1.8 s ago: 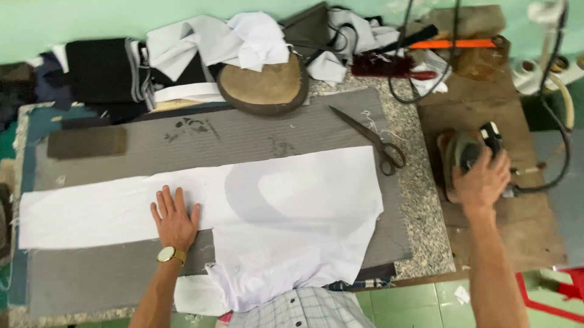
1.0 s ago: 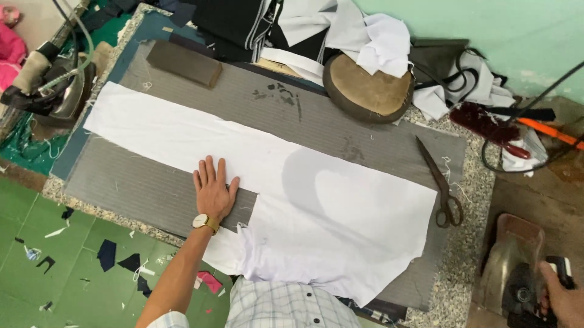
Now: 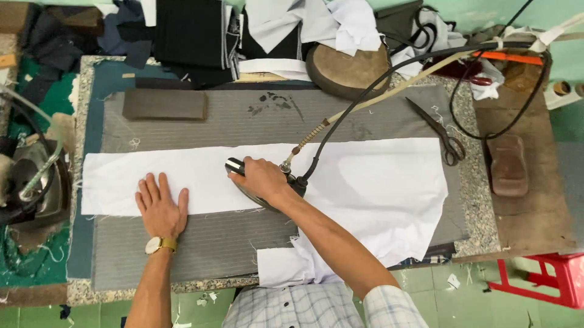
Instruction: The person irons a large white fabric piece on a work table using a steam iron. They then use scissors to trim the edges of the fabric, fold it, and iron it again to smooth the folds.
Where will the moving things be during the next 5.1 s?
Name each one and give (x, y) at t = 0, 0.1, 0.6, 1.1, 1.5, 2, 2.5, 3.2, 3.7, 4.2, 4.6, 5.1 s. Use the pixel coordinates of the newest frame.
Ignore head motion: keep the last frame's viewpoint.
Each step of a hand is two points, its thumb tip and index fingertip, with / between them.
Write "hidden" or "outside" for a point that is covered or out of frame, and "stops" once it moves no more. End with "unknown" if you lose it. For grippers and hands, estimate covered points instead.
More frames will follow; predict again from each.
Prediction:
steam iron with black handle: (265, 188) (282, 184) (409, 167) (390, 168) (273, 185) (184, 166) (217, 192) (372, 176) (383, 168) (429, 162) (364, 173) (223, 176)
left hand: (188, 192)/(163, 177) (188, 191)/(163, 177) (187, 190)/(162, 175) (186, 190)/(162, 176) (184, 192)/(162, 177) (137, 183)/(112, 170) (137, 184)/(110, 171) (290, 189)/(282, 185) (388, 202)/(369, 205) (197, 205)/(173, 194) (193, 211)/(170, 198) (142, 244)/(123, 238)
right hand: (235, 178)/(250, 174) (256, 172)/(272, 170) (398, 138)/(411, 154) (372, 147)/(389, 156) (243, 172)/(265, 177) (144, 160)/(175, 162) (181, 188)/(203, 194) (356, 151)/(366, 165) (365, 148)/(375, 161) (427, 133)/(438, 148) (345, 152)/(362, 163) (190, 169)/(216, 173)

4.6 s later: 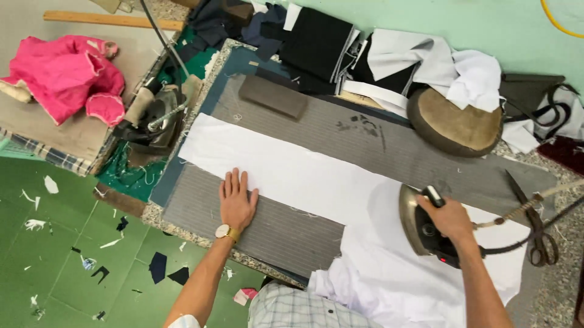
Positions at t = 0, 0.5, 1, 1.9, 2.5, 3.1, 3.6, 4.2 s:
steam iron with black handle: (430, 225) (301, 173) (264, 150) (267, 178) (415, 210) (337, 198) (311, 182) (443, 231)
left hand: (257, 190)/(244, 172) (208, 199)/(197, 188) (208, 202)/(197, 190) (204, 200)/(194, 187) (205, 200)/(194, 187) (205, 201)/(194, 188) (204, 200)/(193, 189) (325, 217)/(312, 197)
right hand: (418, 196)/(430, 214) (273, 154)/(291, 166) (231, 131)/(249, 142) (232, 163)/(247, 172) (407, 177)/(417, 200) (311, 179)/(325, 191) (286, 156)/(299, 173) (441, 203)/(450, 224)

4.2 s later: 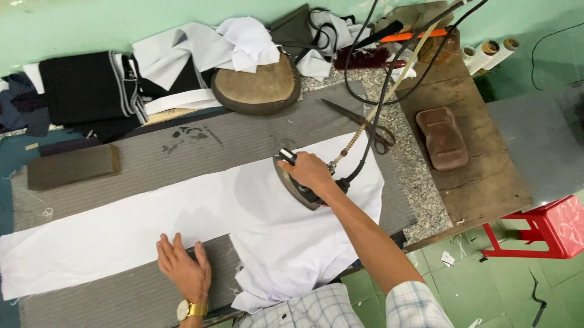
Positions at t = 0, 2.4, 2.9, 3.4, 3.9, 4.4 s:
steam iron with black handle: (304, 180) hidden (455, 138) (455, 138) (455, 138) hidden
large white fabric piece: (242, 211) (242, 211) (254, 208) (269, 204) (278, 212) (286, 226)
left hand: (198, 244)/(177, 234) (246, 223)/(230, 215) (172, 237)/(146, 235) (271, 239)/(246, 235) (262, 274)/(256, 260) (274, 263)/(260, 259)
right hand: (280, 162)/(299, 173) (397, 161)/(401, 162) (357, 225)/(365, 228) (368, 231)/(381, 244) (380, 254)/(391, 257) (368, 188)/(359, 172)

